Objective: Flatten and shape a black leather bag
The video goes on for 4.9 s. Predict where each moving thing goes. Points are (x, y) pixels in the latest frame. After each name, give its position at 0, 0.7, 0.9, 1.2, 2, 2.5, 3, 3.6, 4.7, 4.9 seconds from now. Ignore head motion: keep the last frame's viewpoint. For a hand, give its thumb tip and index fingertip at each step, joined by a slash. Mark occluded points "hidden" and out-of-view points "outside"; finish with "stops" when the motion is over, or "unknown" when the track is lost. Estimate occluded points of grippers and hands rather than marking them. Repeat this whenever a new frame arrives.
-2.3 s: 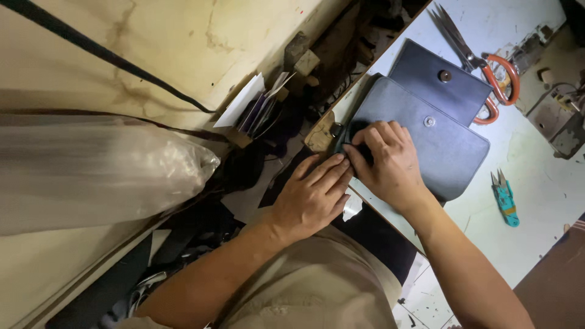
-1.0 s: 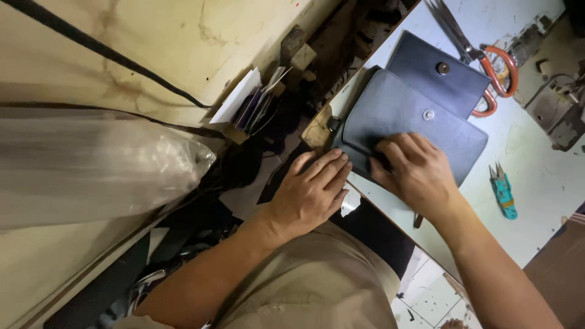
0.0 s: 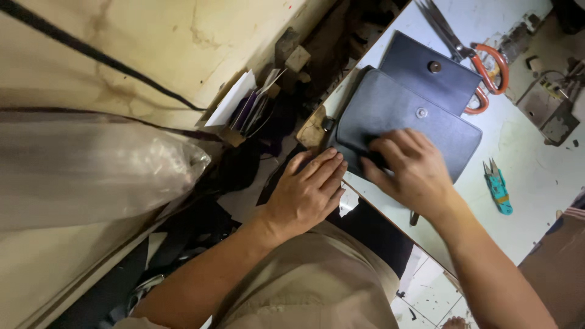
left hand: (347, 189)/(349, 164) (362, 161)/(368, 144) (367, 168)/(377, 124) stops
right hand: (361, 158)/(371, 149) (386, 167)/(388, 156) (375, 161)/(382, 146) (397, 168)/(399, 155) (402, 175)/(406, 164) (389, 169)/(393, 164) (392, 168)/(397, 162) (414, 183)/(417, 172) (407, 176)/(413, 171) (413, 181)/(419, 177)

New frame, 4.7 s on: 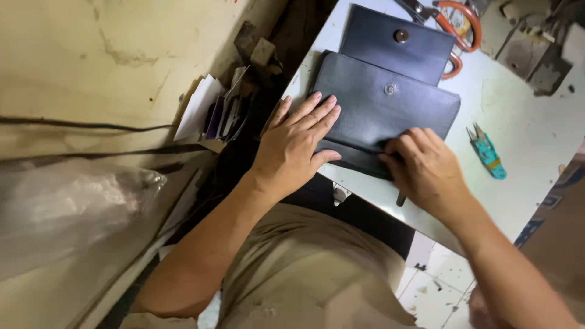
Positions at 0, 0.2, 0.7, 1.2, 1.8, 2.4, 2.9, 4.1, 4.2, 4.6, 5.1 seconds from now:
right hand: (385, 157)/(391, 151) (391, 162)/(396, 156) (377, 160)/(385, 149) (365, 151)/(372, 147) (377, 154)/(382, 150) (400, 185)/(395, 162) (417, 173)/(422, 175) (370, 160)/(390, 145) (391, 166)/(405, 152) (392, 164)/(407, 152) (388, 170)/(376, 160)

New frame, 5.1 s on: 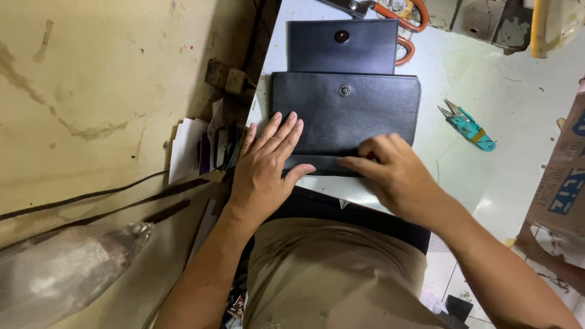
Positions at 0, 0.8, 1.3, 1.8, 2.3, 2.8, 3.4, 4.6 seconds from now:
left hand: (315, 168)/(302, 121) (314, 169)/(303, 124) (333, 171)/(318, 124) (320, 175)/(302, 133) (338, 177)/(307, 134) (295, 161)/(262, 130) (303, 160)/(280, 121) (310, 168)/(295, 135)
right hand: (359, 170)/(344, 163) (417, 176)/(385, 162) (432, 151)/(421, 137) (387, 120)/(373, 97) (384, 118)/(370, 98) (375, 125)/(374, 126) (380, 125)/(391, 124) (358, 181)/(337, 140)

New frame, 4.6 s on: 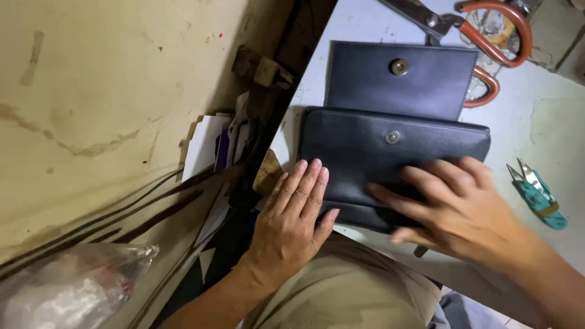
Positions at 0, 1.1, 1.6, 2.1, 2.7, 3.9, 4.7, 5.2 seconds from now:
black leather bag with snap flap: (391, 143) (394, 148) (399, 147) (401, 153) (398, 153) (396, 153) (404, 154) (404, 172)
left hand: (337, 210)/(326, 172) (337, 214)/(327, 174) (349, 237)/(326, 181) (373, 256)/(353, 180) (371, 259)/(372, 209) (417, 309)/(424, 311) (339, 237)/(317, 174) outside
right hand: (390, 241)/(375, 189) (401, 237)/(389, 176) (402, 198)/(390, 156) (404, 200)/(391, 157) (410, 196)/(391, 156) (414, 201)/(391, 161) (454, 237)/(461, 196) (581, 254)/(529, 267)

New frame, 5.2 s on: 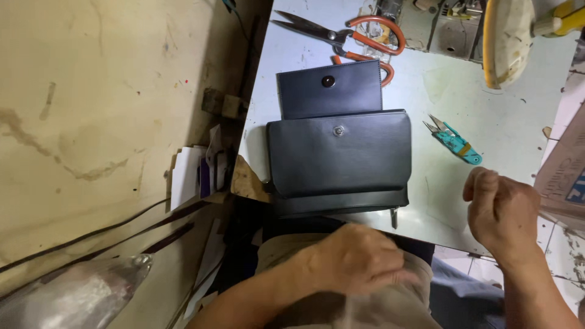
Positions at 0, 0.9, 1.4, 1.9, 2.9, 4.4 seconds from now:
left hand: (417, 282)/(383, 272) (356, 192)/(330, 146) (341, 209)/(322, 163) (342, 190)/(341, 149) (329, 178)/(338, 148) (342, 200)/(337, 146)
right hand: (489, 173)/(469, 202) (369, 151)/(360, 106) (402, 140)/(379, 99) (399, 131)/(392, 159) (345, 189)/(352, 180) (381, 189)/(391, 189)

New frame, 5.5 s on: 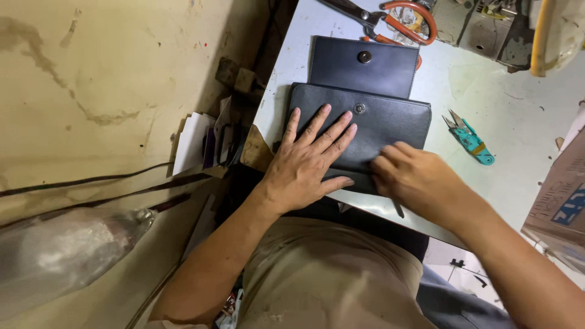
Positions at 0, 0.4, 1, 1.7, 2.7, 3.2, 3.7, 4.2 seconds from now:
left hand: (351, 183)/(355, 127) (351, 182)/(356, 127) (352, 183)/(356, 127) (353, 182)/(357, 127) (357, 183)/(360, 128) (366, 187)/(380, 138) (392, 183)/(418, 143) (418, 154)/(414, 151)
right hand: (375, 177)/(381, 176) (384, 180)/(389, 175) (380, 187)/(389, 176) (406, 185)/(410, 183) (421, 167)/(419, 171) (414, 185)/(424, 174) (400, 180)/(405, 186) (466, 189)/(466, 180)

